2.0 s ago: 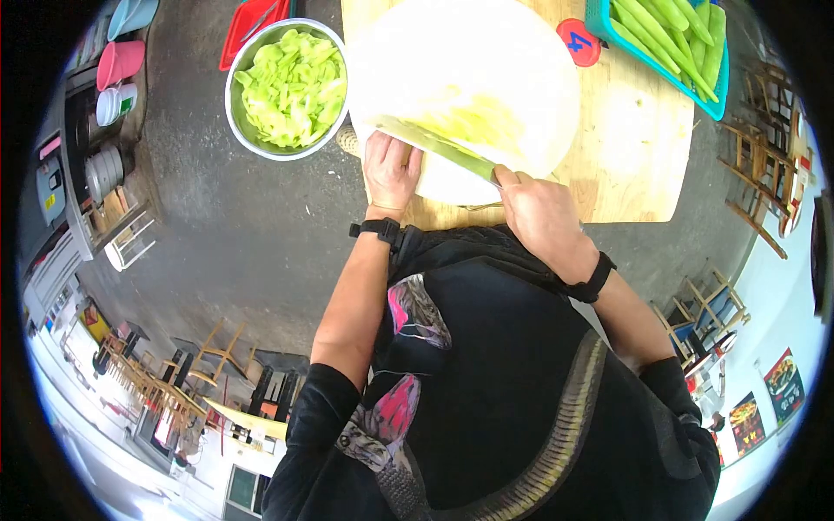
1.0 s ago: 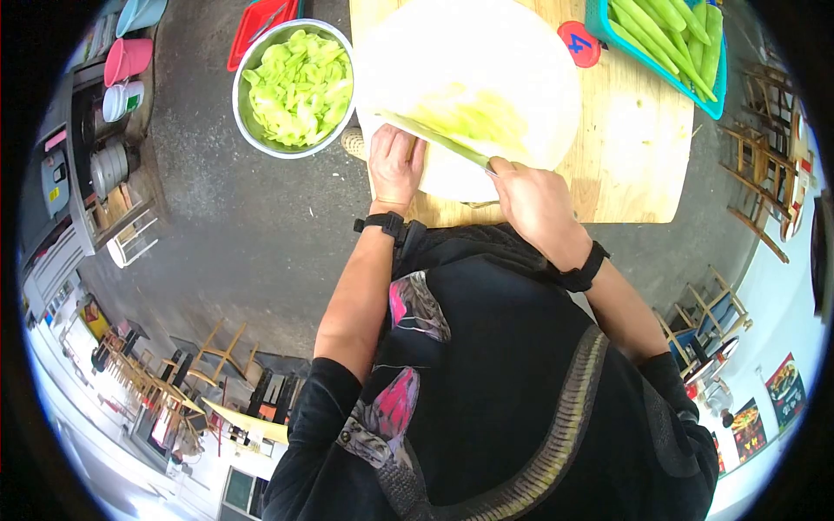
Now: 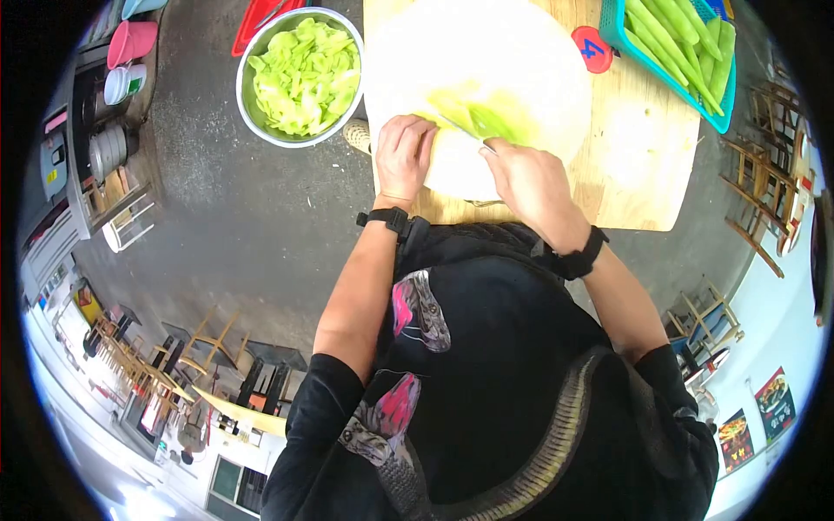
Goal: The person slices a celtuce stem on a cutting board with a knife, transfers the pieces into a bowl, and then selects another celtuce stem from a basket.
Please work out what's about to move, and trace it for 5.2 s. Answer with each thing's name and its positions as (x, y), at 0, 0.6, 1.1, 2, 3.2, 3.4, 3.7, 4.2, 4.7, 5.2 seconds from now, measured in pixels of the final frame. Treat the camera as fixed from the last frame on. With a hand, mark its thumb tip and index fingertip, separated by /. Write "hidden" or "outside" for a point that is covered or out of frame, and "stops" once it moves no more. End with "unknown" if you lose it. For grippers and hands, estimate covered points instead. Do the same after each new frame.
steel cleaver: (451, 122) (446, 133) (484, 116) (457, 154) (450, 153) (453, 154) (453, 155) (456, 157) (433, 139) (447, 150)
celtuce stem piece: (435, 120) (436, 124) (436, 127) (438, 143) hidden hidden hidden hidden hidden hidden
left hand: (433, 132)/(428, 128) (429, 136)/(423, 127) (423, 135)/(425, 121) (431, 153)/(431, 147) stops
right hand: (487, 155)/(497, 160) (494, 172)/(506, 173) (518, 168)/(524, 180) (499, 192)/(505, 193) (501, 199)/(505, 195) (503, 202)/(506, 198) (504, 202)/(508, 197) (507, 203)/(509, 196) (478, 177)/(485, 174) (494, 190)/(503, 192)

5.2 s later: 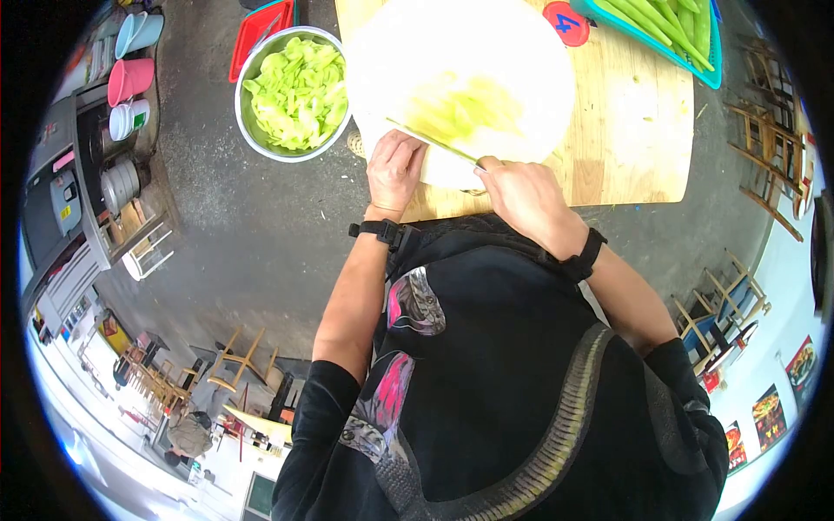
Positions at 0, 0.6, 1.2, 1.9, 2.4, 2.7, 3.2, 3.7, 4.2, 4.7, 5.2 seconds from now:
steel cleaver: (430, 141) (438, 143) (430, 124) (443, 136) (448, 136) (450, 136) (450, 137) (413, 121) (431, 127) (431, 124) (418, 118)
right hand: (481, 174)/(492, 175) (493, 176)/(503, 177) (461, 150)/(475, 157) (488, 165)/(503, 169) (490, 164)/(506, 168) (492, 162)/(507, 165) (496, 165)/(511, 172) (452, 146)/(465, 151) (474, 155)/(489, 161) (480, 156)/(496, 165) (458, 148)/(473, 154)

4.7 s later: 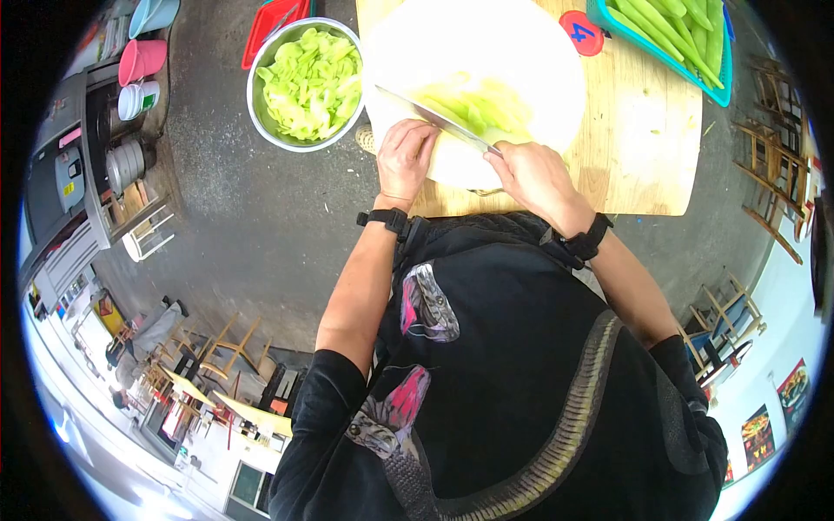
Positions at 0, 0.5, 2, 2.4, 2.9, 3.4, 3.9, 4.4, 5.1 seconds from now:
steel cleaver: (443, 122) (431, 115) (532, 132) (545, 128) (508, 104) (583, 111) (565, 131) (511, 150) (508, 149)
celtuce stem piece: hidden hidden (414, 122) (434, 127) hidden hidden hidden hidden hidden
left hand: (432, 136)/(431, 131) (432, 136)/(432, 130) (423, 126)/(418, 116) (437, 130)/(426, 127) (453, 76)/(503, 93) (422, 78)/(429, 78) (484, 138)/(456, 88) (510, 122)/(461, 84) (507, 110)/(486, 78)
right hand: (490, 157)/(504, 166) (469, 147)/(483, 154) (557, 167)/(554, 175) (561, 164)/(559, 177) (529, 146)/(527, 162) (588, 154)/(585, 170) (572, 165)/(570, 179) (524, 171)/(523, 182) (515, 175)/(517, 189)

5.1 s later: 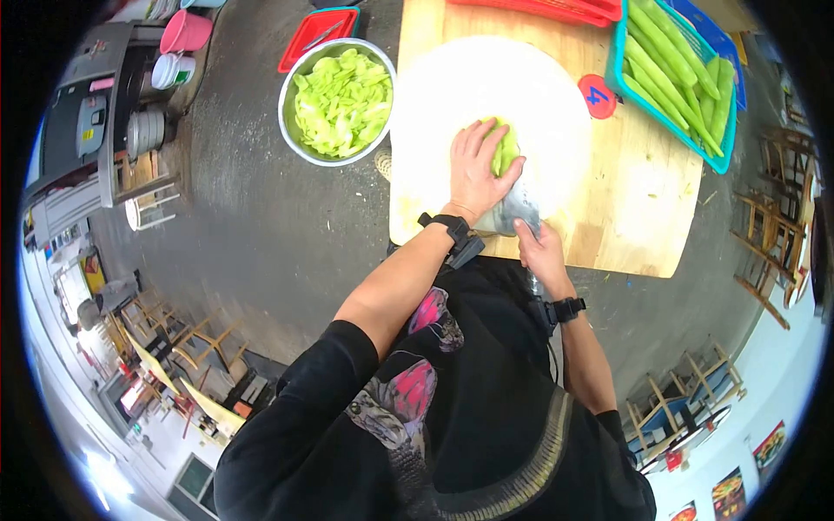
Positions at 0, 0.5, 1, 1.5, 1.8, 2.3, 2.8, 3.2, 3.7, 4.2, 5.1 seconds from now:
steel cleaver: (512, 195) (494, 196) (462, 177) (336, 113) (344, 105) (347, 84) (404, 101) (513, 128) (514, 130) (514, 129) (496, 116)
bunch of thin celtuce slices: (503, 147) (483, 148) (446, 119) (317, 107) (325, 106) hidden hidden hidden hidden hidden hidden
left hand: (518, 159)/(504, 127) (502, 164)/(486, 132) (463, 130)/(442, 104) (319, 86)/(310, 79) (313, 89)/(316, 88) (299, 87)/(294, 86) (317, 121)/(314, 117) (450, 146)/(437, 119) (423, 162)/(389, 136) (393, 158)/(393, 162) (361, 92)/(338, 75)
right hand: (515, 220)/(515, 234) (490, 220)/(491, 233) (458, 200)/(464, 216) (341, 144)/(352, 158) (347, 130)/(354, 144) (349, 120)/(352, 133) (407, 147)/(407, 160) (506, 166)/(502, 183) (505, 164)/(499, 177) (506, 163)/(502, 181) (473, 142)/(463, 159)

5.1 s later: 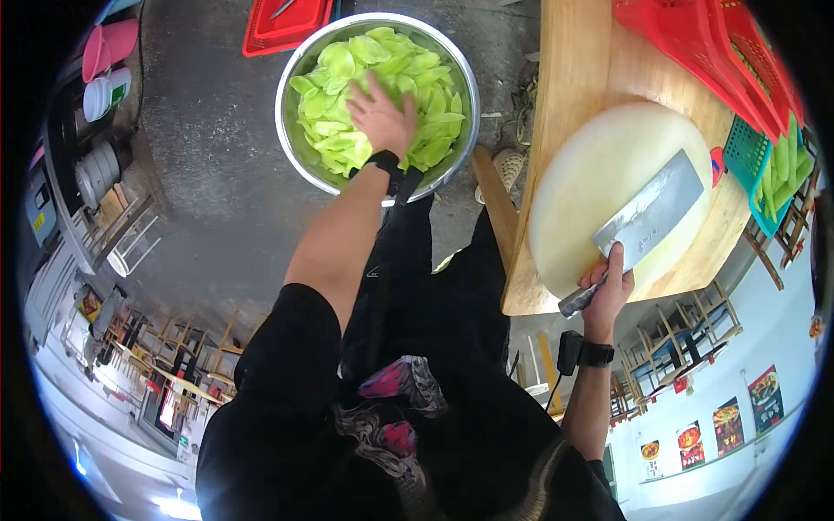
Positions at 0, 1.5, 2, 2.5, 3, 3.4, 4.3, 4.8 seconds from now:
steel cleaver: (646, 216) (644, 216) (645, 219) (646, 220) (644, 217) (631, 274) (665, 336) (677, 196)
left hand: (411, 97)/(367, 72) (361, 97)/(343, 61) (333, 136)/(298, 113) (358, 155)/(315, 138) (396, 192)/(366, 169) (514, 279)/(495, 244) (602, 233)/(574, 225) (607, 238)/(579, 228)
right hand: (620, 245)/(603, 259) (621, 244)/(608, 260) (620, 245)/(604, 260) (620, 244)/(605, 261) (617, 245)/(603, 259) (614, 311)/(606, 311) (642, 366)/(648, 357) (693, 257)/(696, 241)

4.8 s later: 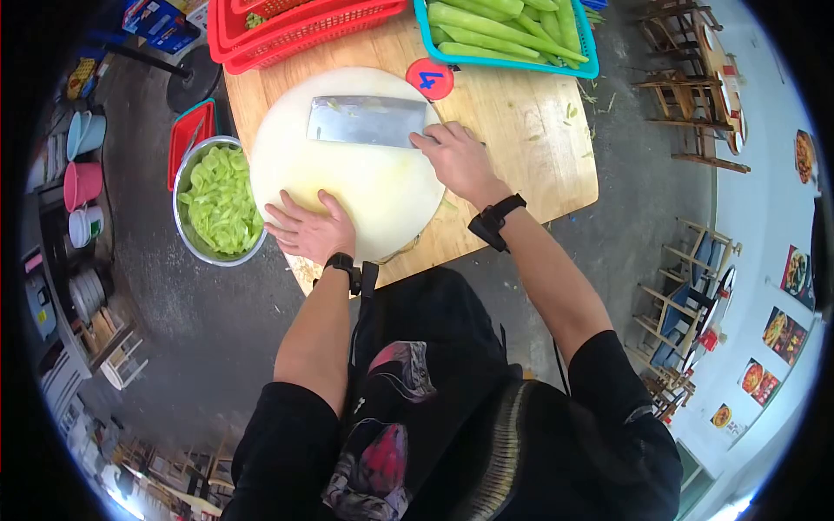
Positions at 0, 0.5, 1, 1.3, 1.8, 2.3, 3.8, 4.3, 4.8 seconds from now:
small celtuce scrap: (450, 203) (449, 203) (479, 191) (505, 177) hidden hidden hidden hidden hidden
right hand: (433, 152)/(414, 136) (447, 206)/(451, 199) (486, 192)/(481, 192) (513, 183)/(506, 176) (546, 130)/(551, 115) (531, 118)/(551, 113) stops

